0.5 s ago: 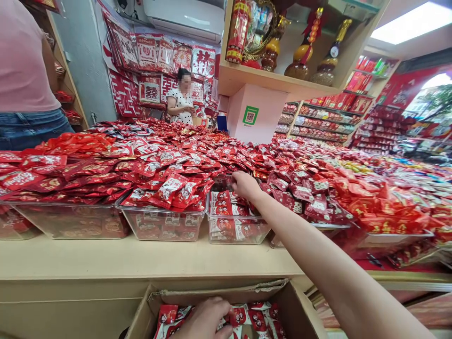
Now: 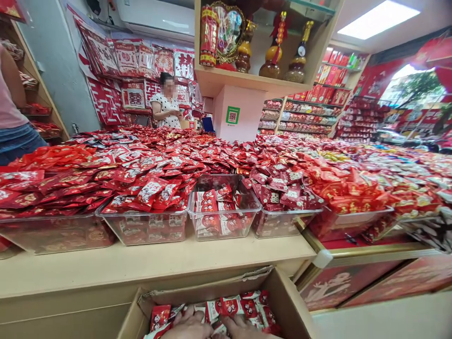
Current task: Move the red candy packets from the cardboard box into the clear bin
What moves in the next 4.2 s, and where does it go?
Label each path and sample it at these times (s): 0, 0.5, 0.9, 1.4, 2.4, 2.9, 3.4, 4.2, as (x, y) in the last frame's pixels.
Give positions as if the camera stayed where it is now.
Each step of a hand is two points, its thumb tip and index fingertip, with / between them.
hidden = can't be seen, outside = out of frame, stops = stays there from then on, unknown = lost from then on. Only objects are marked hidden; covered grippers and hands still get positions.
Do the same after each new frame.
red and white candy packet: hidden (218, 333) (230, 297) (228, 300) (217, 287) hidden hidden hidden
red and white candy packet: hidden hidden (207, 279) (205, 280) (192, 277) (198, 278) (200, 275) (215, 287)

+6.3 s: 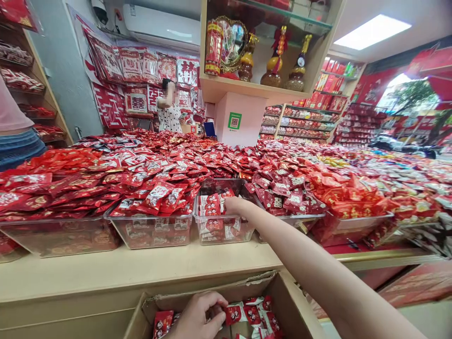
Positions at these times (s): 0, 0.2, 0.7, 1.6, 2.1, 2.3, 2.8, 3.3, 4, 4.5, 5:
red and white candy packet: hidden hidden hidden hidden hidden hidden (233, 309) (235, 293) (228, 307) (230, 207) (226, 205)
red and white candy packet: hidden hidden hidden hidden hidden hidden hidden (213, 289) (210, 299) (207, 293) (208, 294)
left hand: (223, 315)/(229, 311) (222, 314)/(229, 312) (223, 315)/(229, 313) (221, 335)/(229, 326) unknown
right hand: (221, 210)/(225, 208) (227, 205)/(229, 202) (233, 206)/(231, 203) (229, 213)/(231, 209) outside unknown

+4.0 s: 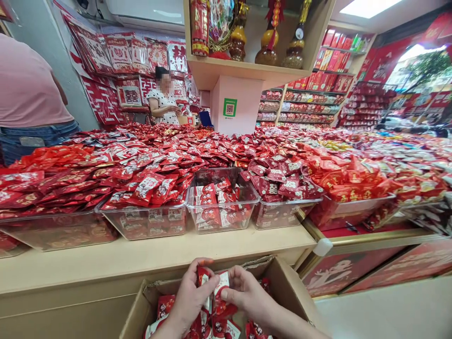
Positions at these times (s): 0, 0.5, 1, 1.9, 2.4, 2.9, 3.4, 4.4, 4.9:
red and white candy packet: (221, 291) (224, 196) (221, 195) (221, 192) (220, 194) hidden hidden hidden hidden
red and white candy packet: (205, 284) (202, 279) (203, 280) (204, 278) (205, 285) (209, 293) (214, 277) (217, 281) (227, 212)
left hand: (216, 274)/(211, 262) (217, 273)/(211, 262) (216, 276)/(211, 264) (216, 277)/(212, 260) (212, 270)/(213, 262) (211, 278)/(216, 261) (218, 282)/(215, 256) (223, 284)/(229, 280) (202, 266)/(216, 273)
right hand: (223, 292)/(225, 281) (231, 193)/(226, 192) (225, 212)/(226, 210) (225, 208)/(223, 204) (226, 209)/(223, 207) unknown

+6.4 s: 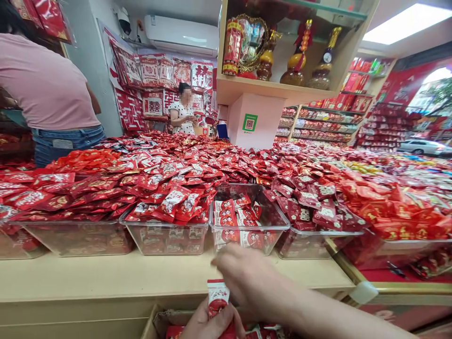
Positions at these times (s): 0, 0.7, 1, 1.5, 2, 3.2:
red and white candy packet: hidden (229, 303) (231, 303) (230, 307) (232, 315) (244, 309)
right hand: (227, 264)/(218, 265) (226, 201)/(223, 202) (225, 199)/(222, 201) (227, 202)/(223, 202) (226, 208)/(218, 209) (257, 297)/(256, 302)

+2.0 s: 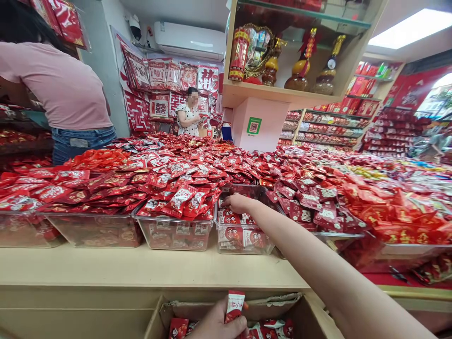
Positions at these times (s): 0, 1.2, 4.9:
red and white candy packet: (234, 308) (247, 301) hidden
left hand: (249, 320)/(247, 308) (254, 314)/(254, 296) unknown
right hand: (230, 207)/(222, 208) (259, 290)/(259, 296) unknown

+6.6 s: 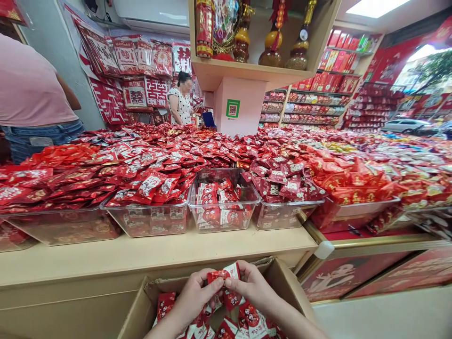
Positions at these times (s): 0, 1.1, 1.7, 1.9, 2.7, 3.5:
red and white candy packet: (223, 277) (221, 274) (221, 283) (224, 265) hidden hidden
left hand: (224, 278)/(224, 284) (220, 272)/(219, 277) (221, 275)/(221, 280) (212, 267)/(218, 272) (222, 286)/(222, 284) (221, 289)/(222, 287)
right hand: (227, 281)/(230, 277) (226, 285)/(227, 273) (227, 277)/(229, 280) (232, 261)/(234, 264) (227, 186)/(230, 186) (221, 192)/(223, 188)

